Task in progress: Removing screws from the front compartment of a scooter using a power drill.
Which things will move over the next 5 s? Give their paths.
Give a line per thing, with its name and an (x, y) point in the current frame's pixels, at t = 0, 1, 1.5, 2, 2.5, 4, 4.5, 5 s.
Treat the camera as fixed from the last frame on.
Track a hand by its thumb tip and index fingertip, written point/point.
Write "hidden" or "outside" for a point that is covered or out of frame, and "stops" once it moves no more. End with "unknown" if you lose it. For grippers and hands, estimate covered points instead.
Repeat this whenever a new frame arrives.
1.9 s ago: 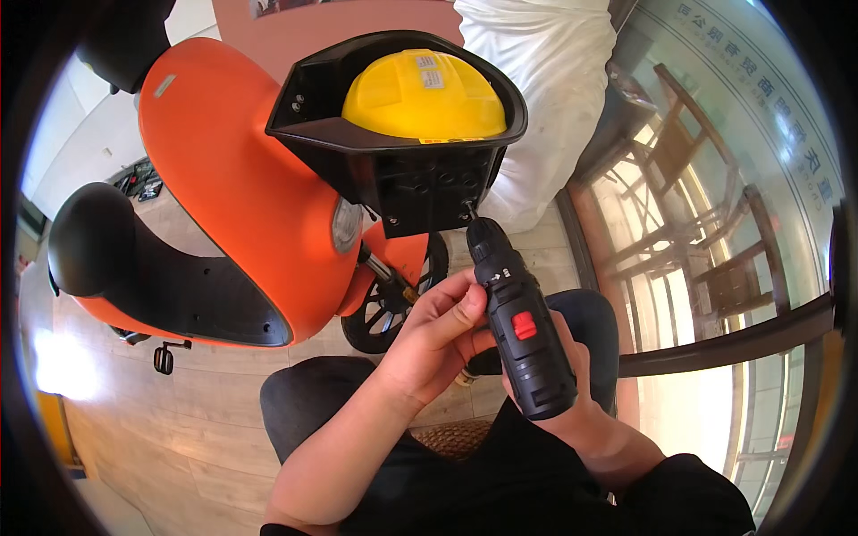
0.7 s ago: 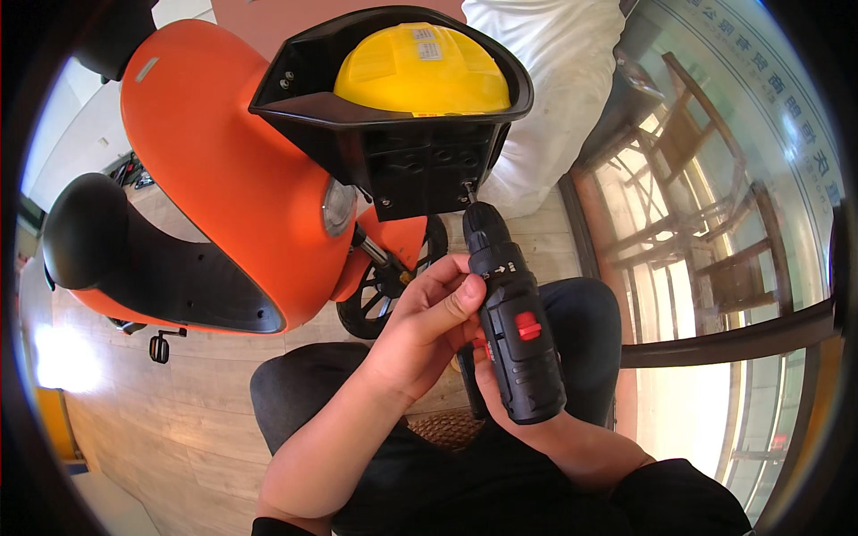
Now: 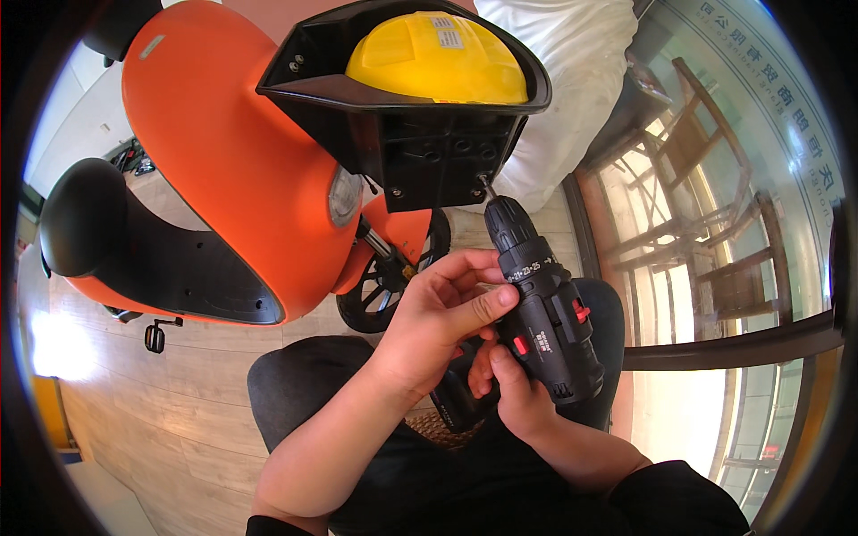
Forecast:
black and red cordless drill: (539, 322) (512, 325) (531, 322) (513, 322) (496, 311) (484, 331) (479, 329) (450, 374)
short silver screwdriver bit: (488, 189) (485, 189) (485, 185) (486, 187) (477, 186) (480, 194) (473, 189) (436, 389)
left hand: (511, 289)/(506, 261) (472, 259)/(511, 266) (484, 263)/(513, 264) (473, 257)/(502, 264) (440, 296)/(455, 263) (389, 387)/(399, 319) (387, 391)/(393, 313) (511, 396)/(492, 377)
right hand: (493, 346)/(479, 343) (503, 361)/(524, 297) (554, 355)/(564, 276) (507, 364)/(528, 288) (447, 351)/(452, 335) (383, 394)/(405, 310) (382, 397)/(402, 316) (426, 363)/(422, 344)

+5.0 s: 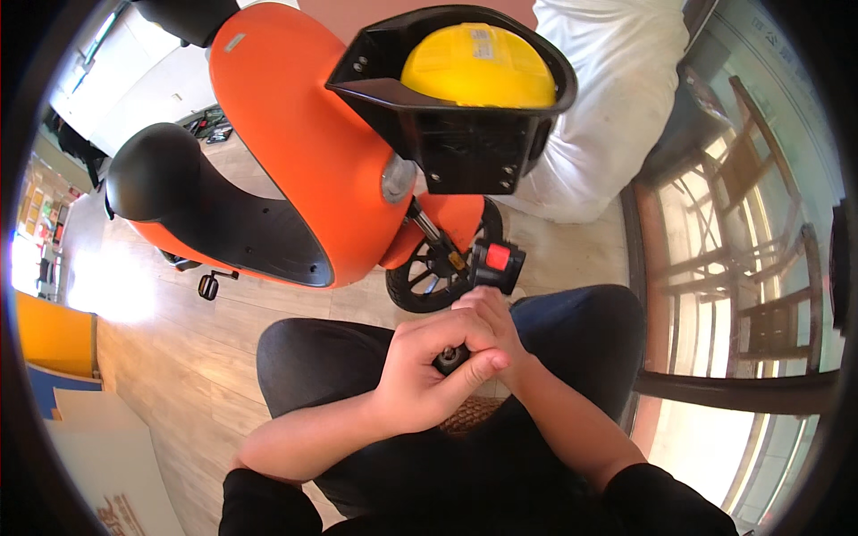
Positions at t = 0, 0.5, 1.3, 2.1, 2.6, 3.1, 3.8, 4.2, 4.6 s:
black and red cordless drill: (463, 342) (485, 304) (438, 354) (428, 354) (436, 354) (434, 355) (468, 300) (502, 346) (501, 359)
short silver screwdriver bit: (448, 354) hidden hidden (415, 289) (420, 261) (420, 259) (482, 233) (504, 270) (505, 271)
left hand: (502, 362)/(492, 344) (506, 405)/(498, 391) (418, 308)/(463, 348) (403, 257)/(451, 287) (403, 254)/(455, 255) (412, 254)/(456, 255) (502, 322)/(476, 291) (533, 339)/(509, 300) (519, 330)/(506, 308)
right hand: (449, 336)/(449, 316) (454, 320)/(452, 314) (441, 343)/(435, 321) (430, 359)/(421, 328) (416, 386)/(418, 335) (414, 388)/(413, 336) (469, 359)/(467, 309) (501, 308)/(516, 277) (503, 311)/(509, 277)

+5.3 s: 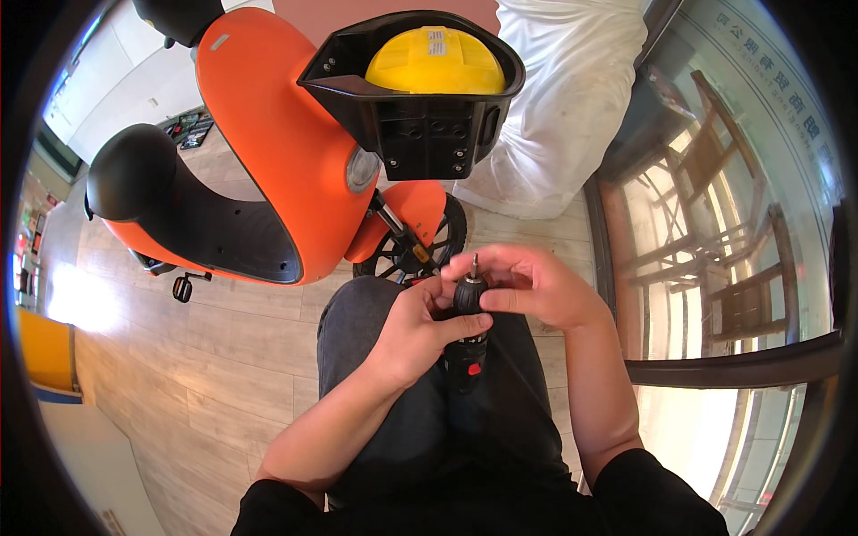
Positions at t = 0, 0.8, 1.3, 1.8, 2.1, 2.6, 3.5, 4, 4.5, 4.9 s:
black and red cordless drill: (468, 342) (466, 343) (469, 342) (466, 345) (455, 323) (309, 332) (387, 354) hidden hidden hidden
short silver screwdriver bit: (475, 265) (471, 264) (478, 262) (510, 221) (532, 269) hidden hidden hidden hidden hidden
left hand: (486, 321)/(478, 296) (484, 319)/(475, 295) (487, 321)/(479, 296) (486, 319)/(477, 297) (479, 313)/(457, 296) (249, 352)/(237, 304) (423, 423)/(408, 360) (100, 468)/(125, 448) unknown
right hand: (477, 308)/(460, 260) (478, 281)/(468, 228) (494, 250)/(486, 215) (515, 201)/(500, 200) (551, 243)/(536, 249) (536, 236)/(526, 245) (598, 319)/(600, 319) (654, 365)/(661, 372) (481, 327)/(490, 335) (164, 331)/(180, 336)

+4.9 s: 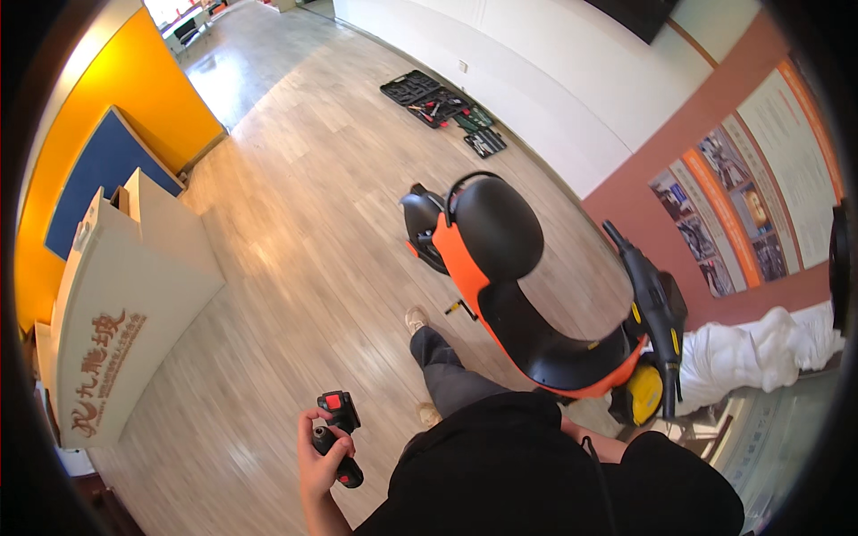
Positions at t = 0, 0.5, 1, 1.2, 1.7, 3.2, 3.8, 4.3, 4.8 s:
black and red cordless drill: (339, 442) (266, 219) (252, 95) (280, 55) (364, 46) (373, 77) stops
left hand: (346, 438)/(322, 417) (259, 204)/(245, 208) (257, 90)/(247, 92) (286, 50)/(278, 52) (364, 44)/(359, 48) (382, 77)/(376, 78) stops
right hand: (537, 416)/(535, 417) (441, 236)/(437, 242) (440, 166)/(437, 168) (430, 157)/(428, 159) (424, 107)/(424, 110) (392, 107)/(396, 106) stops

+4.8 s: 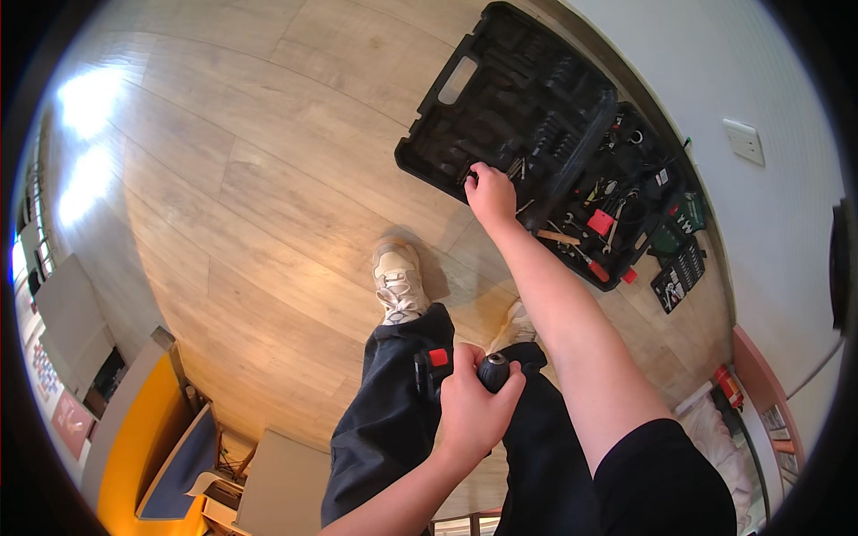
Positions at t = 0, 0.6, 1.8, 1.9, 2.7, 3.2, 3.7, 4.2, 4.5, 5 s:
black and red cordless drill: (472, 375) (472, 372) (435, 387) (424, 419) outside outside outside outside outside outside
dark metal screwdriver bit: hidden hidden (452, 228) (485, 345) outside outside outside outside outside outside
left hand: (513, 363)/(482, 366) (515, 361)/(483, 365) (458, 350)/(441, 337) (467, 391)/(445, 355) outside outside outside outside outside outside
right hand: (469, 176)/(471, 167) (463, 183)/(471, 169) (461, 228)/(464, 225) (507, 342)/(510, 329) outside outside outside outside outside outside

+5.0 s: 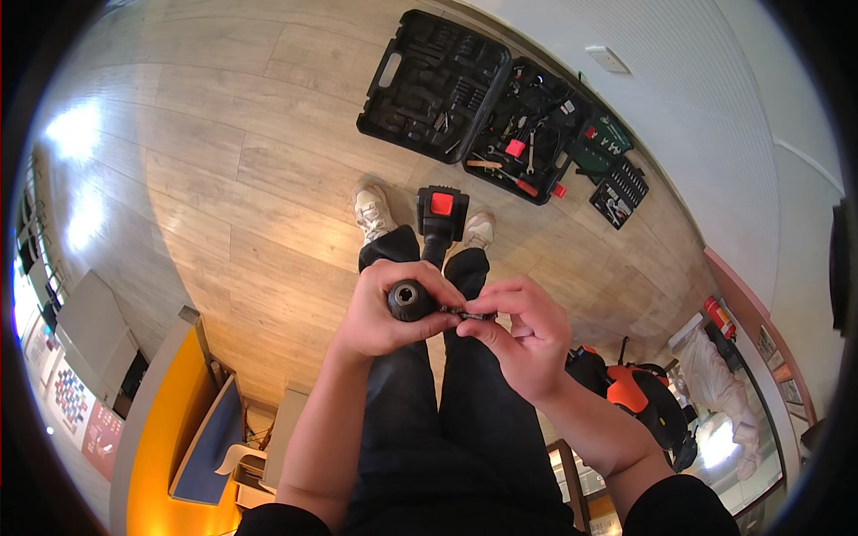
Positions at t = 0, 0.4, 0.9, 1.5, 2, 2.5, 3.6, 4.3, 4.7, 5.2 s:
black and red cordless drill: (422, 276) (418, 292) (416, 296) (414, 283) (388, 221) (384, 167) (477, 518) outside outside (544, 535)
dark metal screwdriver bit: (465, 315) (465, 293) (460, 285) (480, 303) hidden hidden (500, 513) outside outside outside
left hand: (451, 322)/(449, 305) (446, 304)/(434, 292) (442, 297)/(432, 290) (453, 301)/(442, 292) (414, 188)/(410, 192) (413, 141)/(410, 143) (478, 528)/(494, 509) outside outside outside
right hand: (460, 326)/(473, 304) (476, 305)/(474, 280) (503, 282)/(481, 256) (485, 291)/(475, 286) (506, 315)/(495, 317) (518, 305)/(510, 302) (506, 515)/(502, 507) outside outside outside

